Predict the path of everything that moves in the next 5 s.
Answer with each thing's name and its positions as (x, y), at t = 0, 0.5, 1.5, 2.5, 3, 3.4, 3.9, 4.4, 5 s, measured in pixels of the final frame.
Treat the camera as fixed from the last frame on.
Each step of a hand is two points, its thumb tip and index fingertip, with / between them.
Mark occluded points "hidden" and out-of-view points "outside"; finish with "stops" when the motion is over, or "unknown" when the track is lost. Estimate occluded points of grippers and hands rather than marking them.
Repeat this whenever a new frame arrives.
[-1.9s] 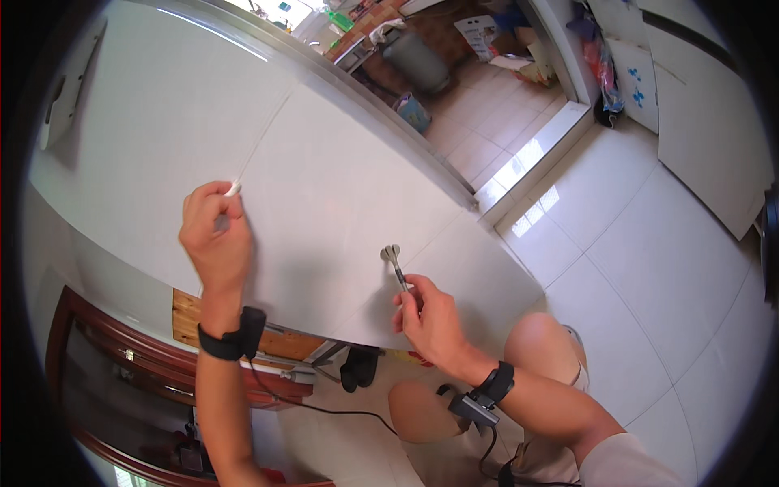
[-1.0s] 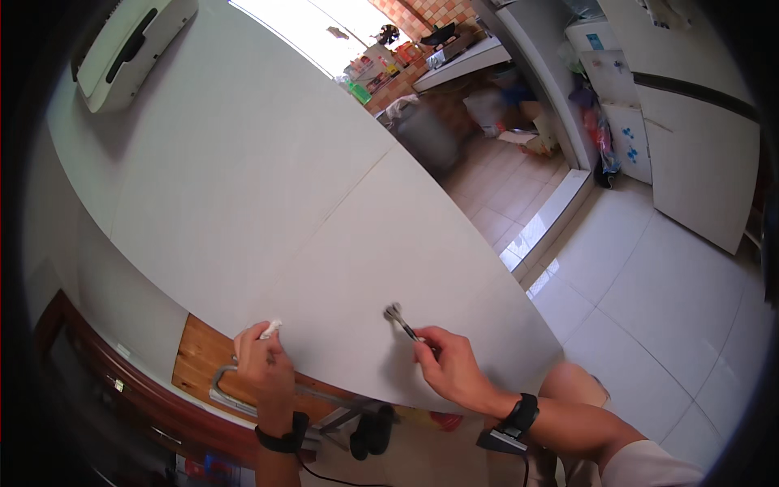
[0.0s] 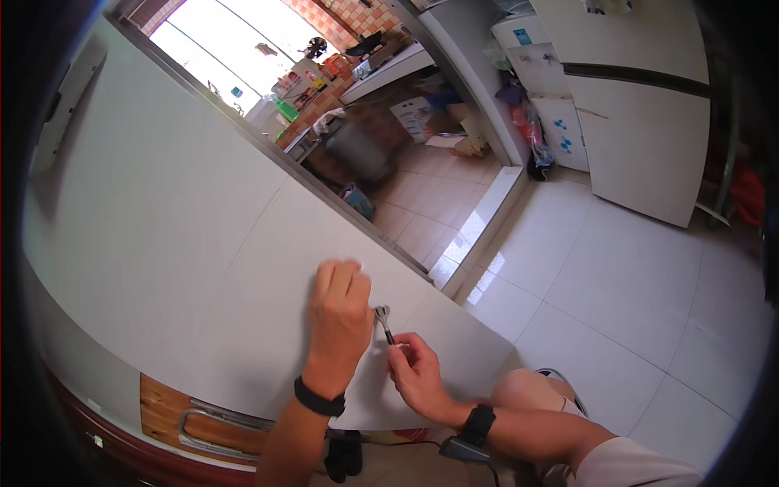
metal tile-tapping hammer: (391, 338) (379, 350) (340, 352) (319, 434) (332, 356) (342, 298) (371, 337) (269, 261) (292, 315)
small white chalk stick: (268, 328) (289, 365) (327, 405) (399, 481) (248, 420) (239, 223) (320, 352) (158, 272) (146, 159)
left hand: (355, 286)/(361, 285) (292, 374)/(297, 379) (332, 411)/(335, 416) (407, 486)/(407, 486) (255, 420)/(260, 440) (242, 235)/(241, 247) (324, 369)/(327, 371) (164, 280)/(166, 293) (144, 186)/(147, 182)
right hand: (391, 349)/(388, 347) (380, 362)/(379, 363) (341, 358)/(350, 369) (317, 429)/(326, 434) (332, 355)/(344, 362) (341, 300)/(354, 314) (369, 340)/(382, 350) (263, 262)/(282, 280) (290, 318)/(308, 333)

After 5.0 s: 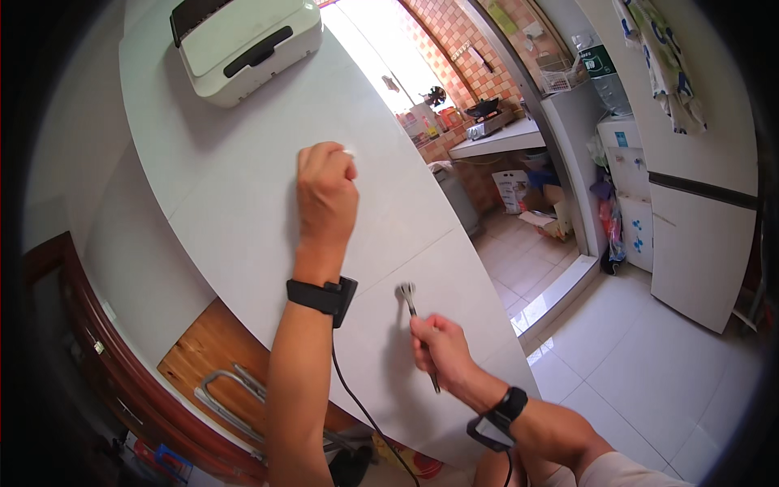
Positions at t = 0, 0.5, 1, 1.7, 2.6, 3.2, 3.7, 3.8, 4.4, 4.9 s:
metal tile-tapping hammer: (415, 318) (423, 366) (468, 375) (451, 401) (447, 401) (425, 409) (390, 389) (395, 398) (438, 406) (433, 418)
small white chalk stick: (348, 153) (327, 339) (370, 401) (426, 382) (347, 413) outside outside outside (336, 388) outside
left hand: (337, 173)/(345, 172) (327, 353)/(332, 350) (373, 404)/(377, 414) (426, 395)/(429, 396) (355, 415)/(360, 432) outside outside outside (346, 394)/(347, 410) outside
right hand: (412, 320)/(423, 336) (421, 367)/(432, 380) (466, 373)/(470, 386) (453, 396)/(455, 411) (448, 403)/(455, 414) (428, 411)/(431, 419) (394, 395)/(399, 405) (399, 404)/(403, 413) (438, 419)/(432, 417) (440, 429)/(432, 437)

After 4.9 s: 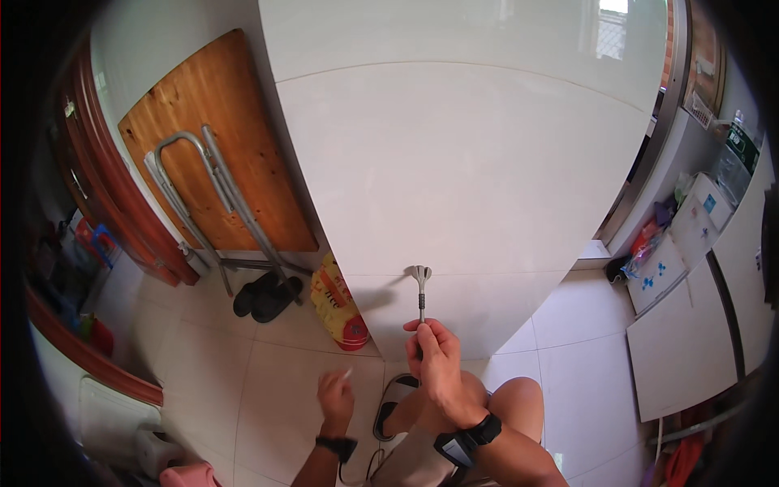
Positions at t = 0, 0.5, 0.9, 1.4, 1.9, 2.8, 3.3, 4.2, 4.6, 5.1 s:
metal tile-tapping hammer: (421, 304) (368, 287) (377, 236) (445, 270) (465, 295) (484, 287) (532, 280) (494, 303) (465, 310) (452, 299)
small white chalk stick: (346, 375) (317, 410) (337, 391) (335, 395) (331, 260) (359, 235) (346, 363) (454, 287) (420, 286) (375, 284)
left hand: (344, 382)/(347, 378) (322, 415)/(319, 420) (343, 394)/(338, 404) (341, 397)/(335, 408) (341, 264)/(329, 289) (367, 241)/(366, 263) (344, 369)/(345, 375) (442, 296)/(446, 302) (362, 368)/(365, 369) (382, 291)/(380, 309)
right hand: (422, 323)/(406, 326) (372, 296)/(359, 296) (377, 262)/(362, 261) (455, 283)/(436, 284) (468, 304)/(450, 309) (481, 300)/(464, 304) (514, 288)/(498, 293) (491, 306)/(476, 310) (459, 313)/(441, 321) (451, 315)/(435, 327)

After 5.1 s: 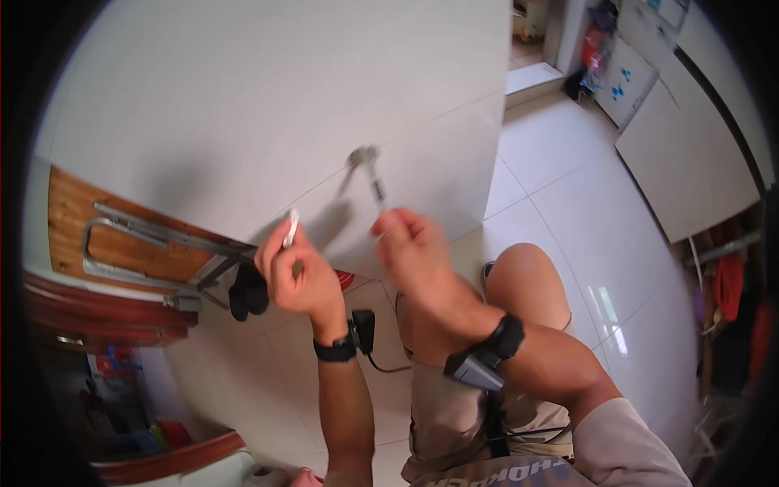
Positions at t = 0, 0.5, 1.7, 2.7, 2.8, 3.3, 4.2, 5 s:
metal tile-tapping hammer: (380, 195) (394, 199) (419, 193) (479, 163) (478, 167) (483, 176) (405, 176) (395, 178)
small white chalk stick: (291, 229) (369, 342) (356, 284) (383, 194) (391, 183) (364, 268) (339, 356) (310, 184)
left hand: (303, 230)/(310, 252) (370, 344)/(371, 345) (357, 295)/(357, 292) (379, 214)/(379, 226) (389, 202)/(389, 212) (433, 221)/(434, 217) (343, 360)/(345, 367) (312, 184)/(320, 210)
right hand: (388, 215)/(378, 237) (410, 209)/(418, 216) (434, 201)/(442, 197) (493, 181)/(495, 177) (498, 179)/(499, 175) (508, 184)/(503, 181) (435, 197)/(425, 193) (399, 188)/(384, 200)

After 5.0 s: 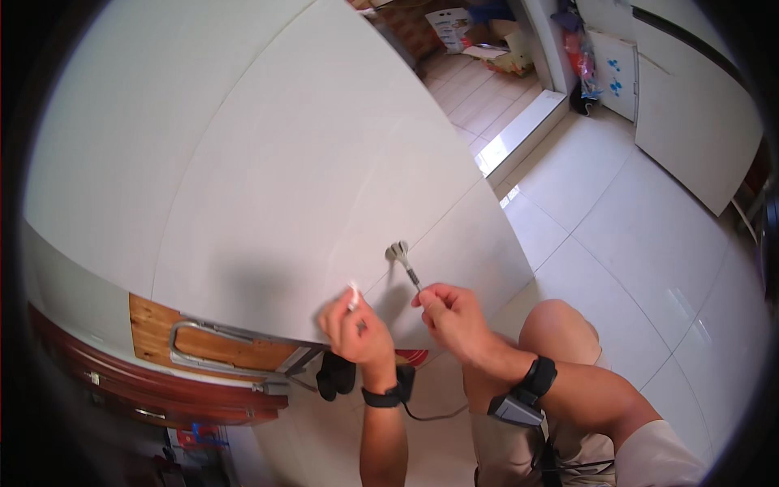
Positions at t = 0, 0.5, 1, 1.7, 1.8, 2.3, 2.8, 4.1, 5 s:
metal tile-tapping hammer: (414, 279) (436, 209) (446, 238) (440, 204) (423, 246) (404, 265) (421, 270) (399, 230) (432, 237)
small white chalk stick: (353, 296) (330, 223) (349, 163) (409, 392) (411, 427) (324, 347) (390, 354) hidden (352, 288)
left hand: (354, 295)/(364, 313) (337, 226)/(341, 247) (353, 162)/(360, 182) (409, 397)/(411, 398) (413, 430)/(414, 433) (330, 348)/(329, 358) (390, 358)/(391, 369) unknown
right hand: (418, 286)/(410, 297) (437, 231)/(425, 248) (447, 250)/(437, 269) (440, 216)/(429, 239) (427, 256)/(416, 278) (407, 281)/(405, 299) (422, 281)/(418, 299) (405, 242)/(400, 269) (425, 255)/(418, 280)

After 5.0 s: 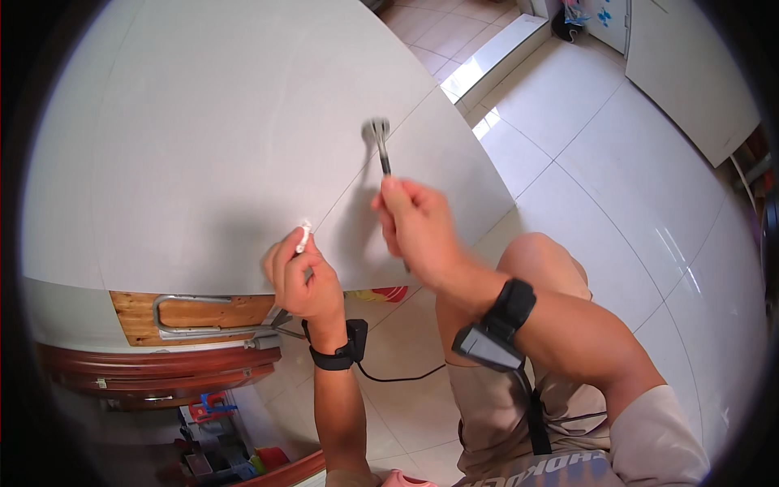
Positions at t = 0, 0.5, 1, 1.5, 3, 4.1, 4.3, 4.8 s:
metal tile-tapping hammer: (386, 169) (374, 203) (432, 152) (379, 214) (381, 216) (265, 185) (255, 147) (284, 101)
small white chalk stick: (303, 237) (309, 222) (373, 114) (361, 298) (363, 299) hidden hidden hidden
left hand: (303, 237)/(309, 262) (315, 220)/(319, 247) (371, 127)/(374, 140) (365, 307)/(366, 310) (368, 305)/(361, 305) (416, 362)/(416, 363) (417, 361)/(418, 362) (404, 357)/(404, 361)
right hand: (379, 191)/(374, 221) (382, 197)/(375, 227) (431, 155)/(418, 179) (387, 221)/(377, 241) (394, 235)/(387, 240) (272, 197)/(270, 203) (266, 166)/(262, 177) (290, 119)/(280, 139)

